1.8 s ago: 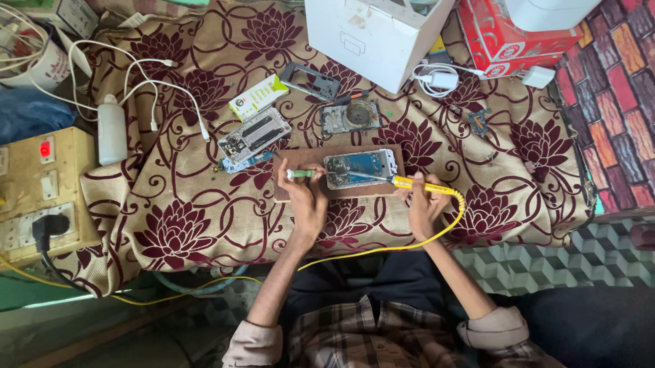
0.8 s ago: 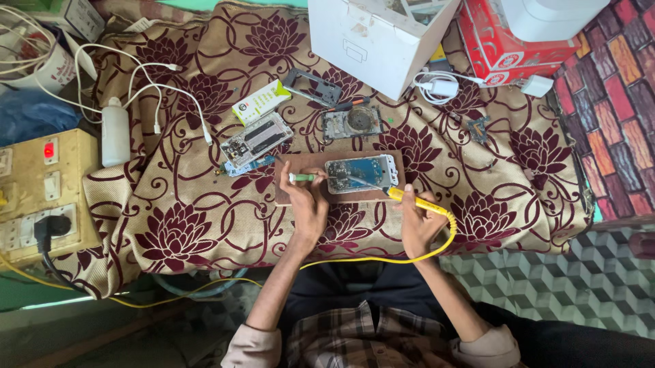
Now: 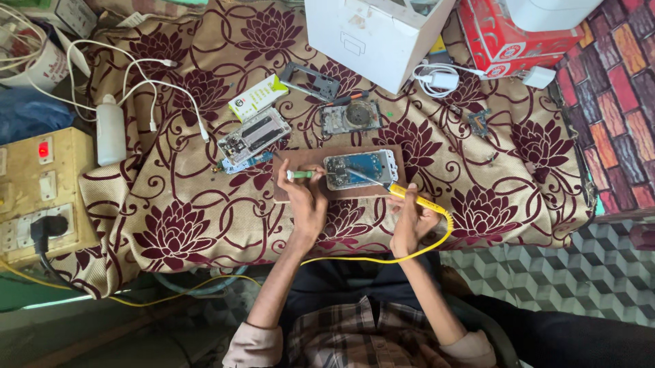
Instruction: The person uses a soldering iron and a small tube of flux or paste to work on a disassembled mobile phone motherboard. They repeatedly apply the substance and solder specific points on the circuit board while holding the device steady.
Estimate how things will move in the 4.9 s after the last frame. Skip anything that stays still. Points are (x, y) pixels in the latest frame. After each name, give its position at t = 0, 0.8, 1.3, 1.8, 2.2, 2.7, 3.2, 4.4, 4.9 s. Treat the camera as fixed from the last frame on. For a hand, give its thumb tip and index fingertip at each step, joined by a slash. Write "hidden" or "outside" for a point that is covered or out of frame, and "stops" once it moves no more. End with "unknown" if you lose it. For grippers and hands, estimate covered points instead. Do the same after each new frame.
yellow soldering iron: (398, 191) (395, 196) (394, 203) (410, 141) (389, 129) (381, 130) (385, 132) (402, 187) (402, 187)
right hand: (411, 188)/(404, 193) (407, 194)/(402, 203) (406, 202)/(404, 212) (417, 146)/(420, 143) (392, 133)/(395, 125) (384, 132)/(386, 122) (388, 136)/(388, 127) (421, 185)/(407, 182) (420, 185)/(408, 183)

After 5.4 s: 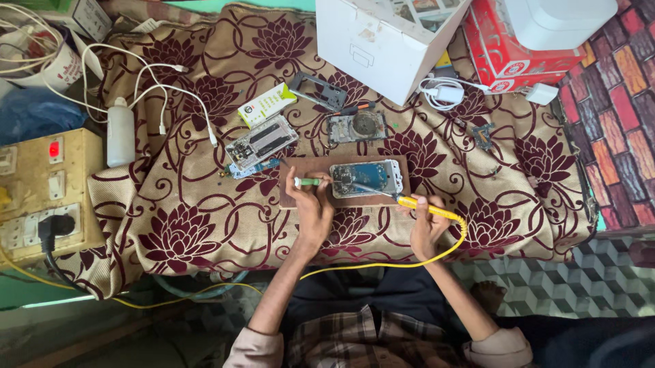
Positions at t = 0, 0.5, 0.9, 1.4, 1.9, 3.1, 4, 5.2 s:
yellow soldering iron: (407, 202) (400, 205) (403, 207) (407, 202) (409, 203) (411, 203) (412, 199) (402, 139)
right hand: (421, 199)/(413, 198) (412, 206)/(410, 203) (415, 206)/(413, 204) (423, 201)/(416, 201) (426, 200)/(417, 202) (426, 198)/(419, 204) (429, 195)/(420, 200) (402, 144)/(407, 139)

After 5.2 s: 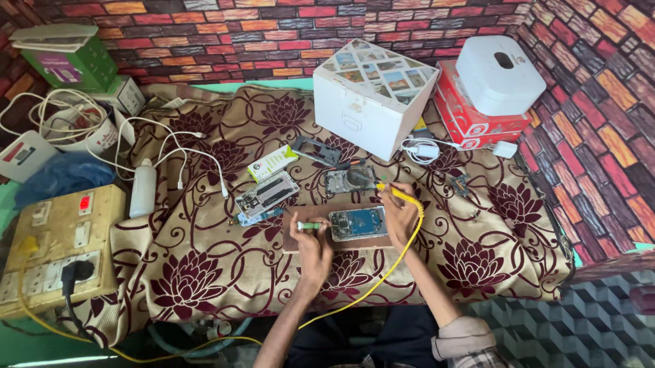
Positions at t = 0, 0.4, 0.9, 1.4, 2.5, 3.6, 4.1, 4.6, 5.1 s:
yellow soldering iron: (385, 187) (383, 187) (386, 188) (380, 191) (398, 223) (396, 238) (393, 235) (394, 239) (394, 232)
right hand: (385, 191)/(389, 187) (385, 189)/(386, 188) (386, 192)/(389, 192) (384, 191)/(385, 192) (415, 222)/(401, 223) (412, 234)/(401, 237) (405, 230)/(399, 236) (405, 234)/(401, 239) (408, 228)/(399, 232)

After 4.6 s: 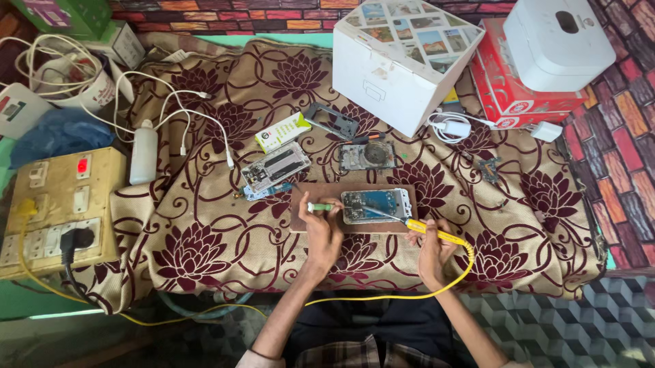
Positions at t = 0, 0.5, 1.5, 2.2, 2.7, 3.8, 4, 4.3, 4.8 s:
yellow soldering iron: (416, 226) (415, 219) (415, 224) (406, 231) (397, 240) (402, 240) (429, 228) (439, 218) (432, 192)
left hand: (333, 214)/(311, 194) (333, 219)/(312, 193) (333, 212)/(313, 193) (332, 211)/(313, 192) (334, 213)/(318, 193) (332, 213)/(326, 199) (333, 213)/(324, 194) (333, 212)/(324, 193) (330, 207)/(310, 184)
right hand: (428, 221)/(423, 226) (433, 216)/(422, 219) (430, 221)/(427, 229) (418, 229)/(413, 228) (405, 244)/(408, 243) (413, 245)/(414, 240) (445, 224)/(436, 229) (457, 214)/(442, 219) (452, 197)/(432, 194)

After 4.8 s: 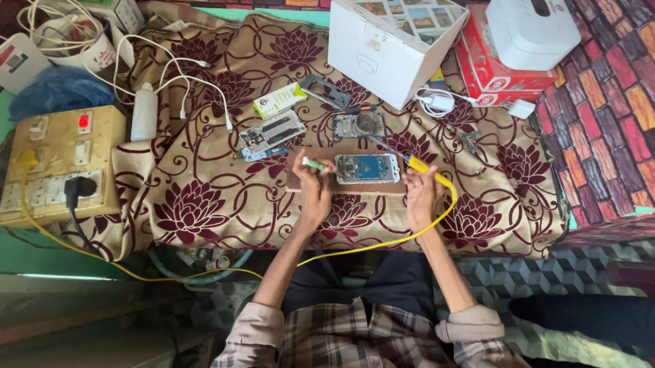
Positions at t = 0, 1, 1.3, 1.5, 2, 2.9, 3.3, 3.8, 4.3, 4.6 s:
yellow soldering iron: (418, 165) (401, 169) (401, 166) (400, 163) (402, 173) (397, 195) (408, 195) (404, 188) (411, 167) (394, 134)
right hand: (435, 169)/(417, 168) (418, 164)/(404, 169) (417, 160)/(405, 166) (414, 156)/(403, 163) (414, 168)/(405, 169) (408, 197)/(398, 197) (422, 195)/(411, 196) (419, 189)/(406, 190) (425, 172)/(409, 176) (401, 135)/(395, 137)

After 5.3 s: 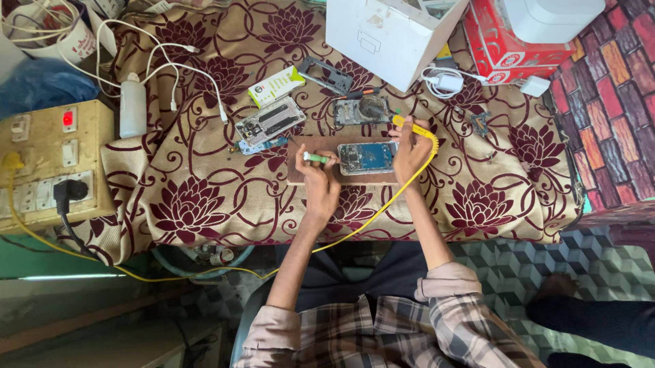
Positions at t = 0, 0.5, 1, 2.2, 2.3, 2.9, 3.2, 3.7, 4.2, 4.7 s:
yellow soldering iron: (400, 122) (400, 123) (402, 120) (399, 125) (403, 123) (413, 158) (406, 160) (401, 160) stops
right hand: (407, 121)/(401, 123) (409, 121)/(402, 124) (412, 119)/(404, 121) (411, 121)/(403, 123) (413, 119)/(404, 120) (434, 152)/(414, 161) (424, 154)/(405, 159) (419, 156)/(408, 158) stops

